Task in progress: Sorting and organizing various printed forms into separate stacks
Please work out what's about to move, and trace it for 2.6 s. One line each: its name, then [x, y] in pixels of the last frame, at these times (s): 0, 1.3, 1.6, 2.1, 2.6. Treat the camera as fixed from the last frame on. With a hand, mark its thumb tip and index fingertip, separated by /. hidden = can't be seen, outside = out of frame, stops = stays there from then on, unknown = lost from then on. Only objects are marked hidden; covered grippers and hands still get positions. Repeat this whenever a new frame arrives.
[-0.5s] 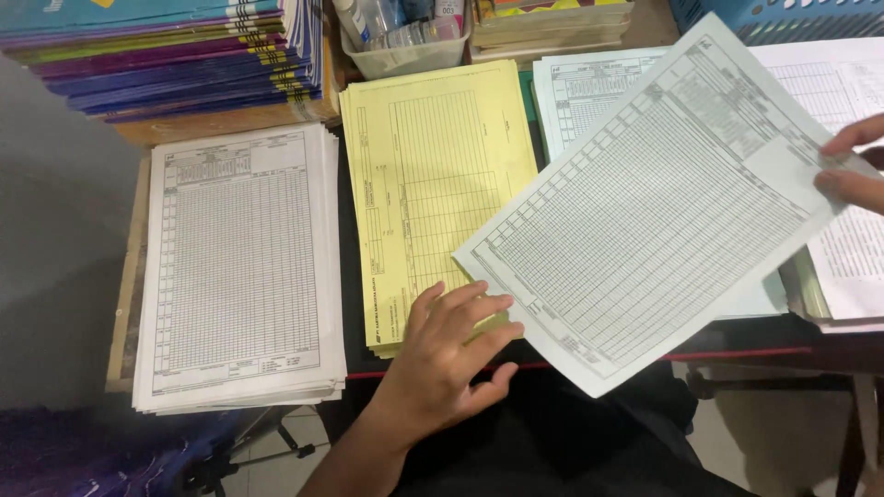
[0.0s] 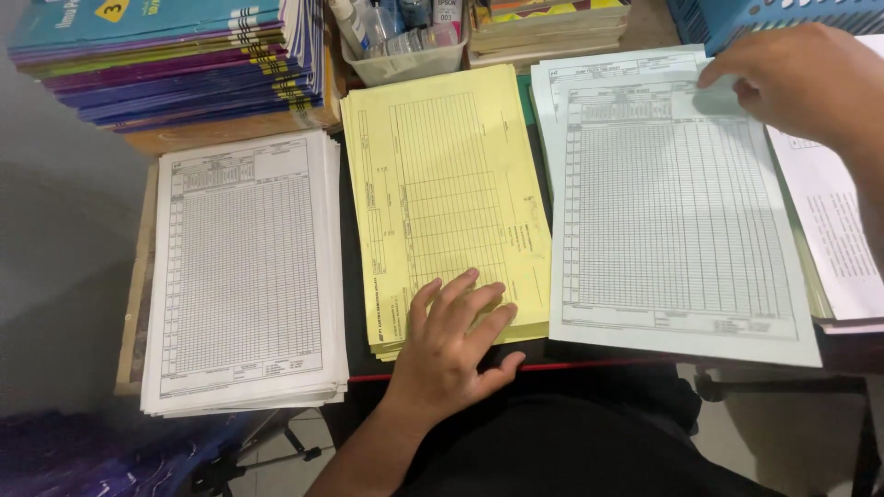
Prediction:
pale blue printed grid form: [674, 213] [587, 181] stops
right hand: [749, 88]/[706, 84] [637, 470]/[598, 402] [634, 448]/[593, 394] [589, 328]/[566, 264] [559, 325]/[558, 287]

